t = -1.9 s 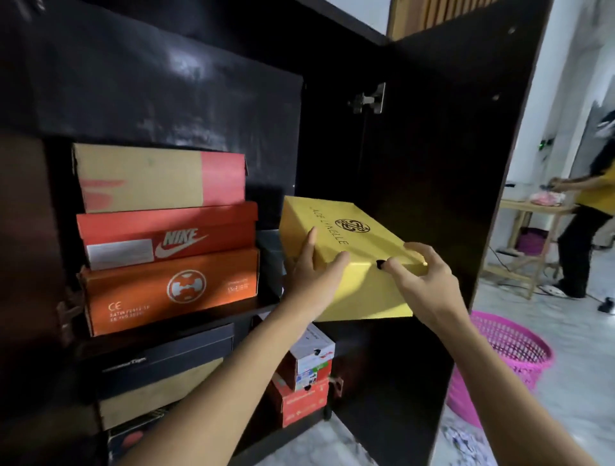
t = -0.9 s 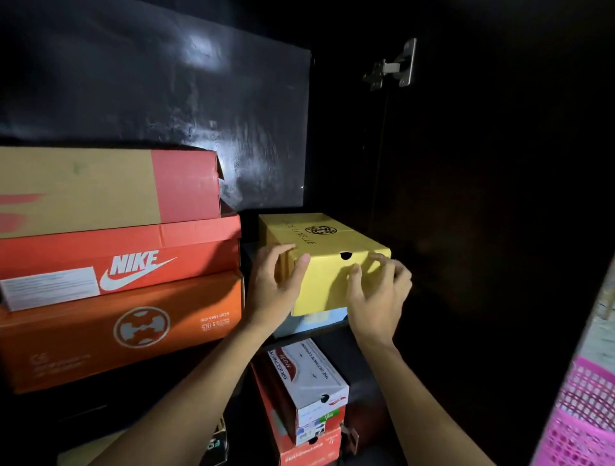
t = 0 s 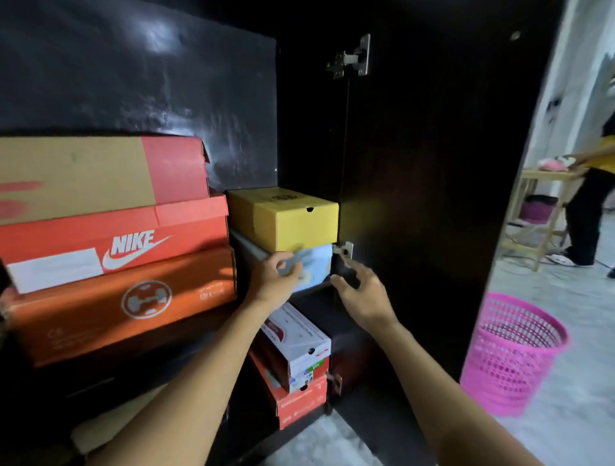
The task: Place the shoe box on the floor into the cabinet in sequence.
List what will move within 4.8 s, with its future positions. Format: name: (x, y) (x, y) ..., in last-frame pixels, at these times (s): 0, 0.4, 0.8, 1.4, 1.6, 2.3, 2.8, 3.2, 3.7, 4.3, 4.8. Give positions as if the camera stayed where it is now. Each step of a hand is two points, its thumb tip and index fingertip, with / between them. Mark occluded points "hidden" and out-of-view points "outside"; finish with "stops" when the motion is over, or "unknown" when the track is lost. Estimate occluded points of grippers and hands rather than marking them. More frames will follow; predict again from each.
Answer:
black Skechers shoe box: hidden outside outside outside outside outside outside (405, 462) (327, 239) (322, 193) (306, 174)
left hand: (300, 264)/(293, 258) (369, 400)/(368, 389) outside outside outside outside outside outside/(363, 426) (337, 255)/(288, 196) (332, 166)/(295, 155) (294, 155)/(289, 157)
right hand: (333, 276)/(345, 258) (406, 426)/(420, 397) outside outside outside outside outside outside (381, 255)/(398, 222) (348, 171)/(358, 167) (312, 192)/(321, 176)

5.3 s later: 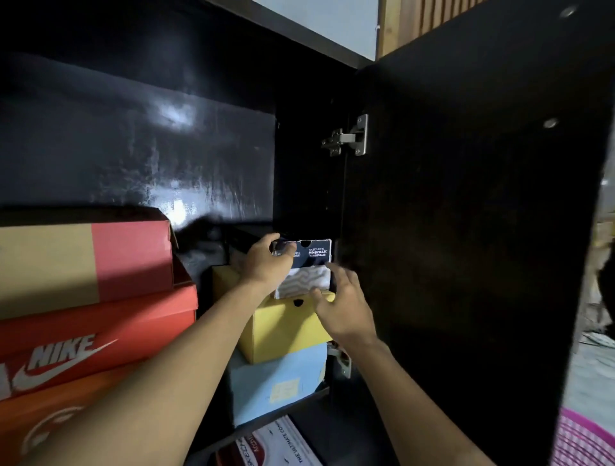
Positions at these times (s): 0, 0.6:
black Skechers shoe box: (293, 263) (294, 301)
dark wooden cabinet door: (471, 255) (449, 335)
left hand: (293, 242)/(280, 234) (472, 278)/(456, 252)
right hand: (314, 286)/(327, 260) (550, 334)/outside

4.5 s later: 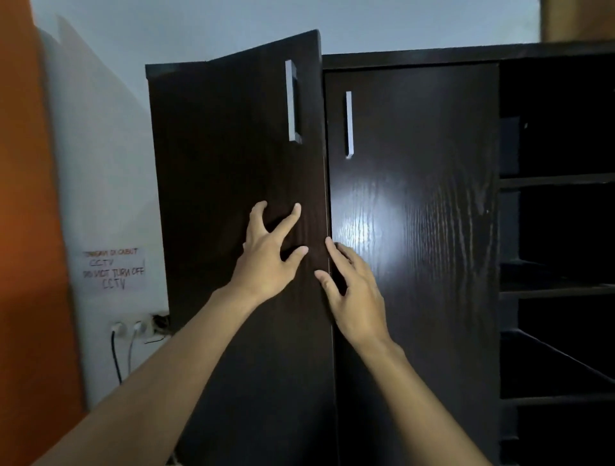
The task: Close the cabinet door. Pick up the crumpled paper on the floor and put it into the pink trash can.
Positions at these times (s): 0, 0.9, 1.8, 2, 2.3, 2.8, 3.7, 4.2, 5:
dark wooden cabinet door: (248, 264) (251, 267) outside outside hidden hidden hidden hidden hidden
left hand: (305, 246)/(297, 203) (323, 285)/(314, 247) outside outside outside outside outside outside outside
right hand: (319, 272)/(328, 236) (361, 291)/(372, 262) outside outside outside outside outside outside outside

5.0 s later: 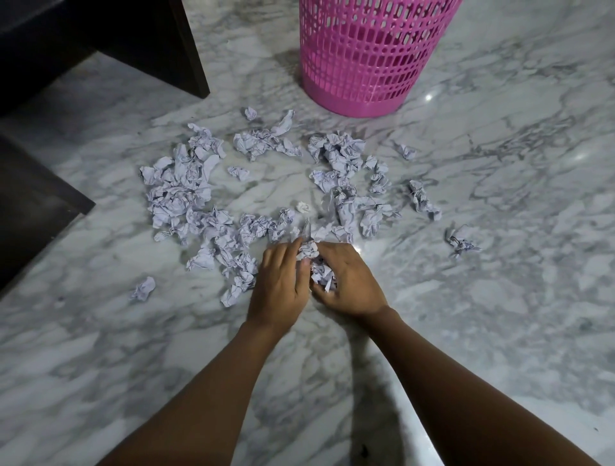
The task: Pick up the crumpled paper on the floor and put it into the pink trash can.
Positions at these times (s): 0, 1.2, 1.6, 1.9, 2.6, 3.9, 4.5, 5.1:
bunch of crumpled white paper: (315, 267) (283, 257) (269, 240) (258, 247) (260, 261) outside outside outside
left hand: (304, 258)/(299, 241) (190, 276)/(180, 265) (244, 279)/(183, 234) (259, 278)/(224, 222) (239, 272)/(237, 247) outside outside outside
right hand: (313, 275)/(314, 244) (261, 268)/(264, 243) (275, 232)/(280, 202) (265, 241)/(259, 211) (252, 281)/(245, 237) outside outside outside

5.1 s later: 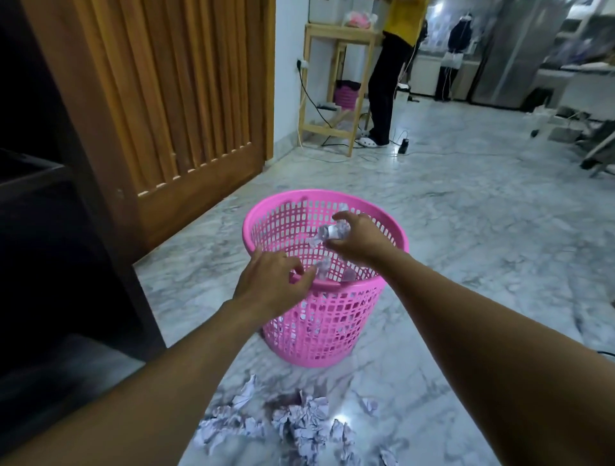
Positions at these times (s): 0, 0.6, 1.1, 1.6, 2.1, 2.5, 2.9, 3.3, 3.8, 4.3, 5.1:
bunch of crumpled white paper: (332, 235) (312, 328) stops
bunch of crumpled white paper: (307, 425) (307, 425) (307, 425) (307, 425) (307, 425) (307, 425) (307, 425) outside outside (312, 441) (302, 429)
left hand: (317, 267)/(304, 275) (308, 325)/(297, 319) outside outside outside outside outside outside outside outside (294, 452)/(294, 408)
right hand: (325, 241)/(332, 217) (345, 369)/(342, 339) outside outside outside outside outside outside/(366, 465) outside (380, 407)/(372, 394) outside/(301, 394)

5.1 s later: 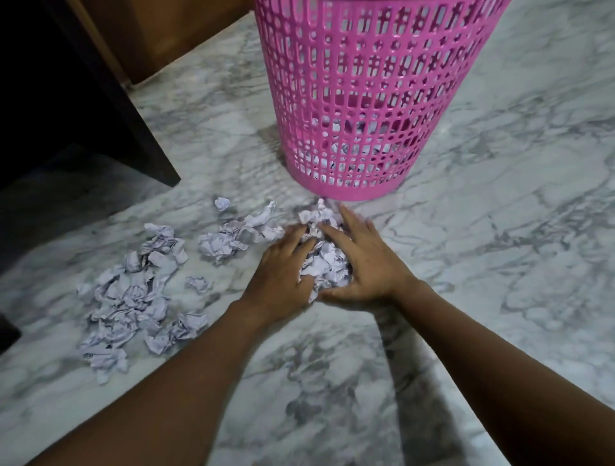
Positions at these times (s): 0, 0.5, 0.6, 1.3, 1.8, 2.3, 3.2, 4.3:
bunch of crumpled white paper: (324, 261) (318, 265) (317, 263) (330, 225) outside outside hidden (346, 130)
bunch of crumpled white paper: (135, 300) (135, 300) (135, 300) (135, 300) (135, 300) (135, 300) (135, 300) (163, 281)
left hand: (308, 273)/(314, 235) (319, 272)/(304, 257) (314, 269)/(301, 260) (327, 217)/(311, 239) unknown
right hand: (318, 291)/(323, 219) (322, 268)/(317, 251) (321, 268)/(319, 258) (333, 241)/(350, 257) outside outside (197, 30)/(204, 9) (245, 246)/(276, 198)

